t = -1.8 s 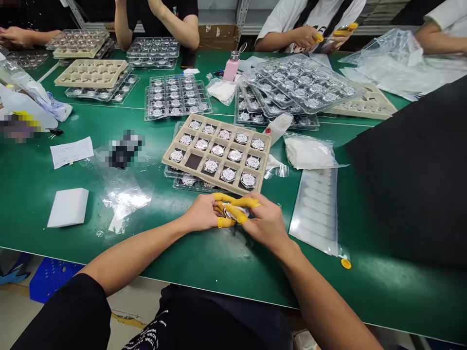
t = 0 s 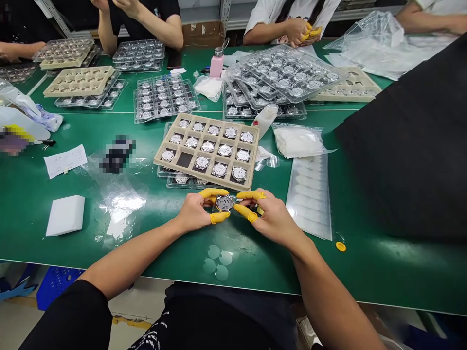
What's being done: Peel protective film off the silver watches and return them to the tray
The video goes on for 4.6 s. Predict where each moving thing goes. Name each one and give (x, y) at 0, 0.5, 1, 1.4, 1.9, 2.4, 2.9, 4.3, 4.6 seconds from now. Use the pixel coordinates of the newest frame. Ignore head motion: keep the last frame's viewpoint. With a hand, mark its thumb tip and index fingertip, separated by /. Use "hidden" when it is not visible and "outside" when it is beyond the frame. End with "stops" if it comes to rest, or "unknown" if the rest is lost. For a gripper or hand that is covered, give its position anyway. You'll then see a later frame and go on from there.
silver watch case: (224, 203) (229, 212) (223, 203) stops
left hand: (229, 217)/(227, 194) (233, 228)/(233, 204) (228, 218)/(226, 195) (229, 219)/(228, 197) (228, 219)/(228, 198) (228, 219)/(228, 196) (226, 222)/(229, 199) (231, 223)/(231, 199) (229, 219)/(228, 199)
right hand: (238, 207)/(236, 204) (246, 200)/(246, 214) (226, 203)/(228, 202) (227, 202)/(230, 203) (226, 201)/(230, 202) (242, 193)/(236, 201) (219, 215)/(225, 206) (235, 199)/(233, 215) (261, 212)/(266, 205)

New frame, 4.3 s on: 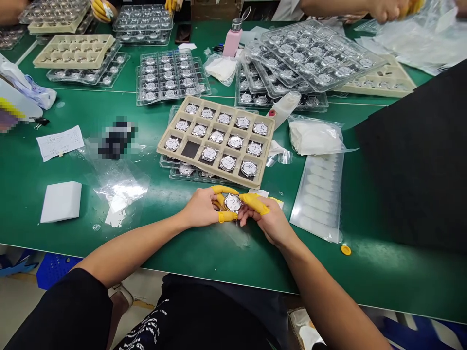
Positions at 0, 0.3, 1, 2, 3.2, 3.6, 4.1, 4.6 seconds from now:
silver watch case: (232, 202) (232, 201) (233, 214) (233, 215) (235, 217) (235, 218) (235, 219) (234, 215)
small yellow and white sticker sheet: (277, 203) (274, 207) (262, 208) (242, 214) hidden hidden hidden hidden
left hand: (237, 220)/(238, 195) (236, 216)/(235, 195) (235, 227)/(238, 208) (235, 225)/(237, 210) (234, 234)/(234, 211) (234, 233)/(235, 211) (234, 232)/(234, 211) (233, 228)/(235, 209)
right hand: (246, 196)/(240, 212) (269, 209)/(274, 203) (262, 211)/(261, 210) (250, 217)/(238, 216) (252, 228)/(237, 227) (252, 230)/(240, 231) (252, 230)/(241, 233) (241, 214)/(242, 207)

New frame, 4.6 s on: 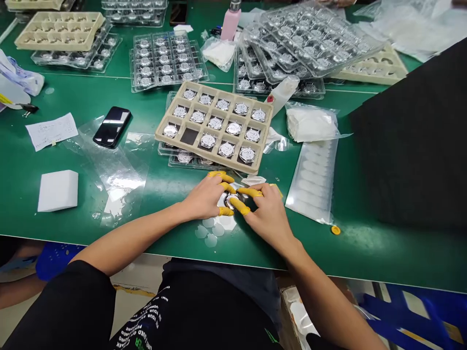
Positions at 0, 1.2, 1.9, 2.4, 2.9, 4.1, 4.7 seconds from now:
silver watch case: (232, 200) hidden (187, 138) stops
silver watch case: (171, 130) (170, 133) (234, 202) (233, 196) (233, 194) (228, 188) (229, 187)
small white wiping cloth: (254, 181) (254, 181) (254, 181) (256, 179) (280, 92) (244, 189) (252, 179)
left hand: (231, 214)/(233, 196) (222, 203)/(233, 205) (237, 216)/(241, 195) (234, 209)/(238, 190) (233, 208)/(238, 189) (232, 202)/(233, 182) (232, 201)/(231, 181)
right hand: (239, 200)/(240, 194) (166, 136)/(171, 134) (234, 204)/(245, 191) (259, 177)/(258, 176) (288, 81)/(298, 79) (237, 188)/(234, 188) (238, 185)/(236, 184)

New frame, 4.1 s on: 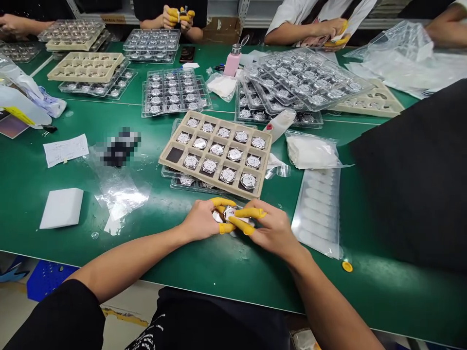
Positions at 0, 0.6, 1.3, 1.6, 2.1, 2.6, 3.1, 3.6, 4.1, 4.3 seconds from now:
silver watch case: (229, 213) (230, 211) (240, 234) (235, 220) (233, 216) stops
small white wiping cloth: (244, 219) (250, 210) (263, 208) stops
left hand: (233, 227)/(235, 206) (233, 226)/(232, 204) (237, 241)/(246, 233) (237, 230)/(240, 212) (233, 229)/(238, 209) (237, 229)/(235, 203) stops
right hand: (238, 214)/(234, 213) (239, 211)/(237, 210) (255, 212)/(254, 199) (254, 217)/(255, 215) (251, 216)/(249, 213) (257, 216)/(251, 216) (237, 215)/(237, 211) (237, 215)/(237, 211) (246, 206)/(245, 203) (257, 201)/(244, 205)

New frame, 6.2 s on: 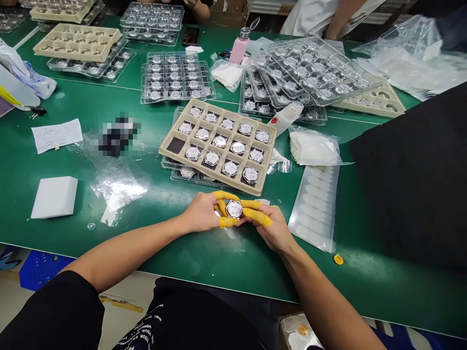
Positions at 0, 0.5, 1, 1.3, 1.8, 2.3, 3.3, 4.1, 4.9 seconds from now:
silver watch case: (234, 209) (232, 209) (209, 157) (175, 147) stops
silver watch case: (185, 127) (185, 127) (185, 127) (185, 127) (180, 131) (235, 213) (231, 205) (233, 211) (237, 225)
small white wiping cloth: (263, 202) (263, 202) (263, 202) hidden hidden hidden (249, 207) (277, 204) (275, 207)
left hand: (235, 225)/(238, 202) (236, 227)/(238, 203) (244, 230)/(242, 200) (243, 233)/(242, 208) (242, 228)/(242, 208) (238, 231)/(240, 203) (233, 222)/(233, 198) (235, 223)/(237, 201) (232, 230)/(242, 224)
right hand: (240, 213)/(233, 209) (237, 218)/(235, 207) (212, 160)/(213, 150) (181, 142)/(184, 140) (180, 127)/(186, 121) (235, 209)/(250, 207) (238, 205)/(235, 205) (263, 199)/(267, 194) (250, 216)/(249, 218)

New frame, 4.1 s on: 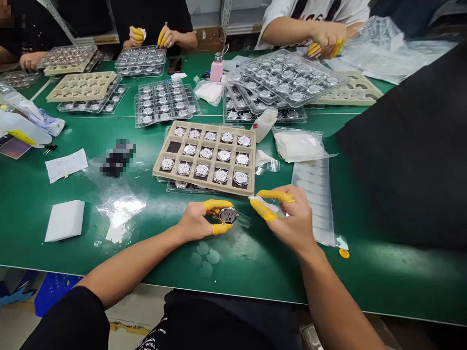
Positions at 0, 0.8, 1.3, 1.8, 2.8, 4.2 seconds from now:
silver watch case: (228, 215) (233, 228) (235, 226) (224, 206) (225, 208) (228, 209)
left hand: (230, 227)/(230, 206) (229, 234)/(238, 227) (235, 238)/(238, 216) (228, 221)/(227, 198) (226, 221)/(227, 200) (228, 225)/(230, 201)
right hand: (253, 201)/(256, 196) (244, 218)/(243, 221) (261, 203)/(261, 213) (231, 205)/(232, 203) (228, 208)/(230, 207) (222, 213)/(224, 212)

